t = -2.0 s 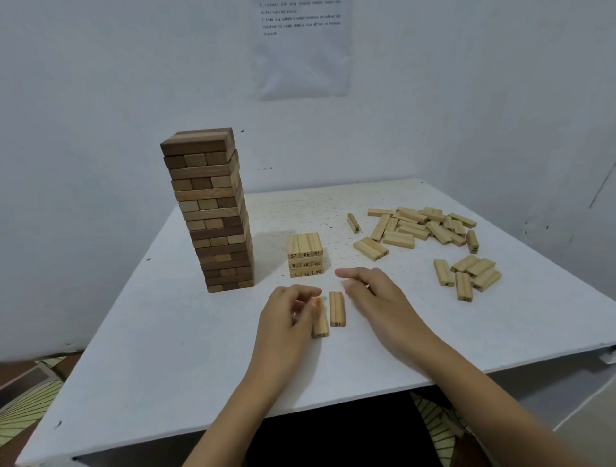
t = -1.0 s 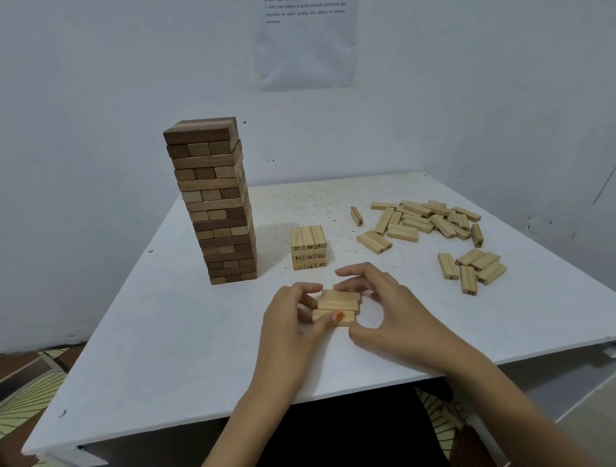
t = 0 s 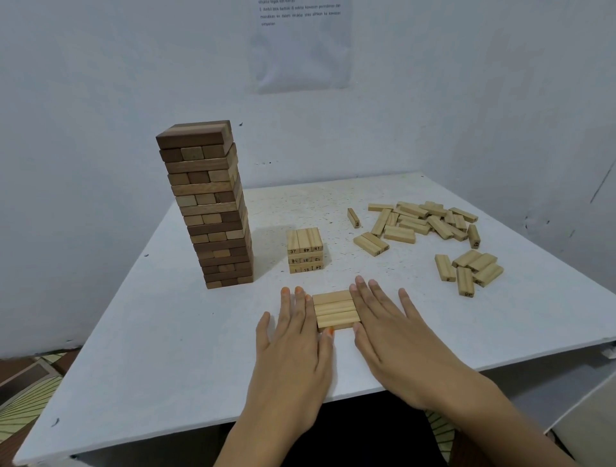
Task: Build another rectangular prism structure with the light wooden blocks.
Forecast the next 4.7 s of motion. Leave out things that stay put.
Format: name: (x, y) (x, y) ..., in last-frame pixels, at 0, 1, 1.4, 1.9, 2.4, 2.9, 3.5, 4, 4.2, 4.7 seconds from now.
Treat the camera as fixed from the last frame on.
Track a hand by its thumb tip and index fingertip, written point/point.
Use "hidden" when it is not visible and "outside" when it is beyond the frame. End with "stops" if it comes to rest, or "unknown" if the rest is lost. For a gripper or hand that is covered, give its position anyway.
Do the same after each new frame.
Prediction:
light wooden block: (338, 320) (338, 320) (314, 240) (305, 236) stops
light wooden block: (336, 308) (335, 307) (313, 231) (304, 229) stops
light wooden block: (333, 298) (332, 296) (312, 223) (303, 222) stops
left hand: (324, 331)/(311, 277) (334, 327)/(323, 282) (306, 250)/(295, 215) (269, 214)/(288, 211) (282, 226)/(306, 221) (291, 247)/(284, 219) (292, 243)/(284, 221) stops

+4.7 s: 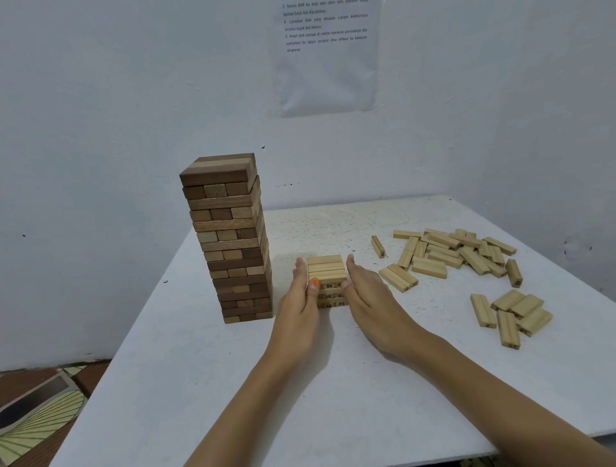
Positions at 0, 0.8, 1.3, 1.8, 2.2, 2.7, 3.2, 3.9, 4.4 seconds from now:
light wooden block: (394, 279) (394, 279) (394, 279) (394, 279) (396, 272) (398, 264) (390, 258) (400, 262) (350, 333)
light wooden block: (403, 275) (403, 275) (403, 275) (403, 275) (415, 269) (430, 261) hidden hidden (401, 321)
light wooden block: (406, 234) (406, 234) (406, 234) (406, 234) (406, 234) (406, 234) (403, 234) (414, 253) (374, 334)
left hand: (312, 278)/(302, 254) (314, 279)/(308, 257) (330, 274)/(317, 240) (399, 270)/(404, 253) (408, 264)/(398, 248) (407, 260)/(398, 237) (405, 257)/(403, 242) (412, 257)/(413, 243) (353, 314)/(354, 299)
right hand: (340, 277)/(339, 267) (341, 278)/(339, 252) (352, 257)/(342, 243) (417, 264)/(400, 259) (403, 268)/(387, 259) (425, 262)/(419, 250) (399, 226)/(399, 219) (402, 236)/(402, 233) (369, 313)/(361, 312)

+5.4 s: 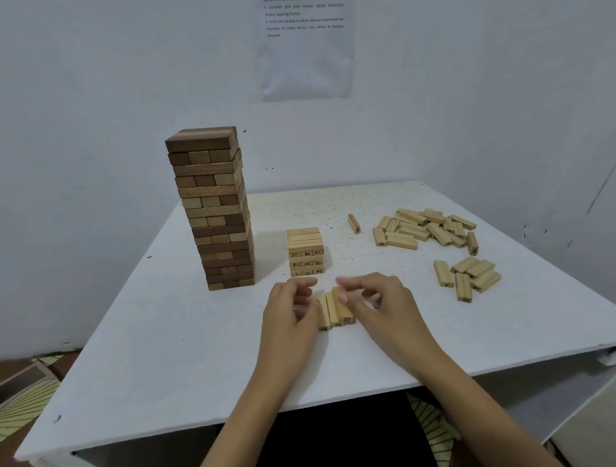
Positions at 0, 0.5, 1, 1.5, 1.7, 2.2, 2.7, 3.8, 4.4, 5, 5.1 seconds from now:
light wooden block: (321, 312) (321, 308) (324, 308) (325, 308) (327, 308) (326, 307) (320, 281) (294, 233) stops
light wooden block: (344, 305) (353, 306) (354, 307) (351, 307) (353, 307) (352, 306) (346, 280) (315, 230) stops
light wooden block: (333, 309) (335, 309) (338, 307) (338, 307) (339, 307) (339, 307) (333, 281) (305, 232) stops
left hand: (309, 297)/(318, 279) (323, 310)/(325, 277) (332, 326)/(331, 285) (336, 325)/(328, 282) (337, 326)/(329, 282) (337, 328)/(326, 281) (330, 301)/(317, 257) (297, 243)/(303, 227) (290, 241)/(298, 225) (295, 244)/(300, 229) (295, 244)/(300, 230)
right hand: (339, 292)/(333, 278) (347, 326)/(338, 284) (355, 329)/(347, 297) (357, 327)/(345, 283) (354, 327)/(341, 278) (346, 328)/(336, 261) (342, 301)/(337, 245) (310, 245)/(308, 210) stops

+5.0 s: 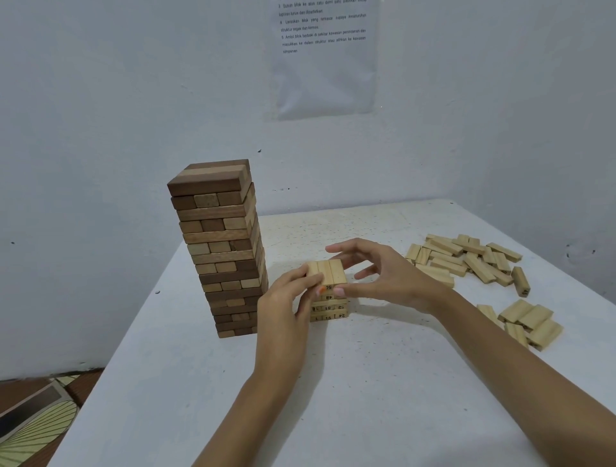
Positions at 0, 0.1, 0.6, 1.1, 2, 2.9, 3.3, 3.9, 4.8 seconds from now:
light wooden block: (489, 314) (489, 314) hidden hidden (485, 316) (467, 284) (457, 286) (439, 296) (355, 359)
light wooden block: (515, 310) (515, 310) (515, 310) (515, 310) (515, 310) (515, 310) (514, 313) (482, 302) (376, 369)
light wooden block: (535, 316) (535, 316) (535, 316) (536, 317) (538, 320) (566, 316) hidden hidden (404, 346)
left hand: (314, 287)/(320, 269) (314, 287)/(320, 270) (315, 281)/(319, 261) (386, 290)/(399, 274) (507, 308)/(487, 305) (474, 284)/(485, 270) (462, 286)/(479, 272) (446, 291)/(453, 271) (363, 347)/(358, 334)
right hand: (333, 290)/(326, 249) (332, 291)/(326, 250) (344, 280)/(330, 244) (393, 266)/(377, 264) (523, 328)/(537, 290) (571, 297)/(566, 273) (516, 309)/(492, 303) (471, 278)/(460, 269) (370, 333)/(364, 325)

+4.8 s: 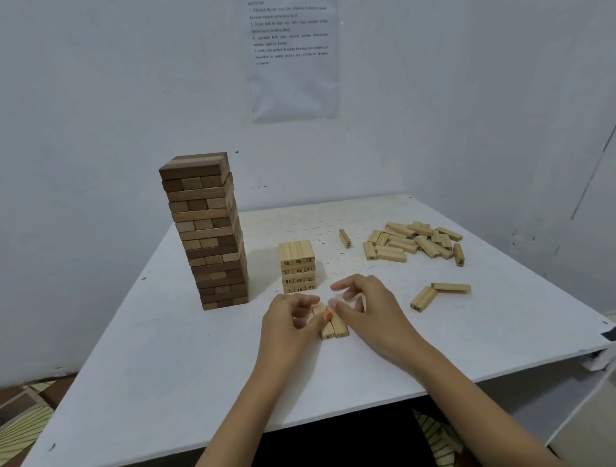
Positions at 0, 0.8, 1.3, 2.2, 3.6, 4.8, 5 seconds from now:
light wooden block: (323, 323) (331, 324) (332, 329) (333, 329) (333, 319) (297, 251) (298, 251)
light wooden block: (339, 324) (340, 316) (333, 318) (332, 317) (330, 309) (296, 244) (296, 245)
light wooden block: (361, 304) (351, 312) (332, 308) (331, 308) (327, 300) (295, 239) (294, 239)
left hand: (327, 307)/(323, 297) (324, 317)/(334, 290) (331, 325)/(312, 294) (315, 340)/(312, 291) (326, 328)/(317, 291) (280, 248)/(281, 229) (284, 252)/(275, 230)
right hand: (334, 296)/(328, 291) (337, 317)/(343, 287) (342, 336)/(325, 291) (348, 329)/(351, 290) (345, 328)/(334, 286) (307, 258)/(304, 226) (311, 253)/(308, 220)

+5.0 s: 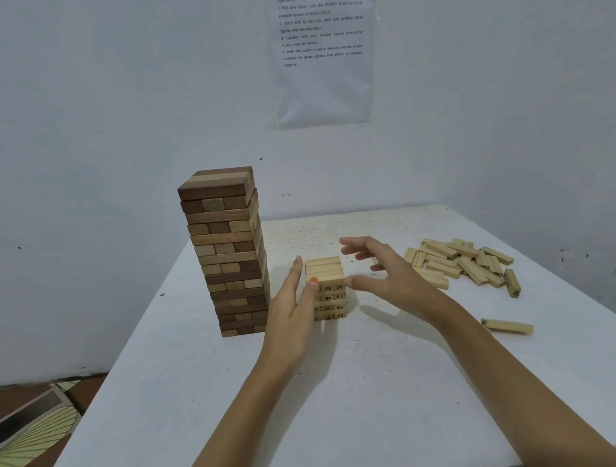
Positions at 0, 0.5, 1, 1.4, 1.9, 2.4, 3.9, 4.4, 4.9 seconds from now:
light wooden block: (440, 248) (440, 248) (440, 248) (440, 248) (440, 248) (440, 248) (433, 234) (451, 210) (403, 270)
light wooden block: (473, 271) (473, 271) (473, 271) (473, 271) (473, 271) (473, 271) (460, 246) (467, 231) (421, 284)
left hand: (312, 278)/(302, 250) (315, 273)/(303, 254) (312, 274)/(304, 253) (311, 276)/(300, 255) (310, 271)/(294, 248) (368, 282)/(372, 256) (429, 233)/(440, 220) (455, 211)/(462, 198) (409, 274)/(417, 257)
right hand: (341, 279)/(338, 240) (341, 282)/(341, 245) (340, 279)/(341, 250) (341, 280)/(340, 250) (347, 271)/(345, 238) (373, 257)/(362, 249) (487, 254)/(466, 230) (464, 233)/(462, 234) (404, 274)/(406, 262)

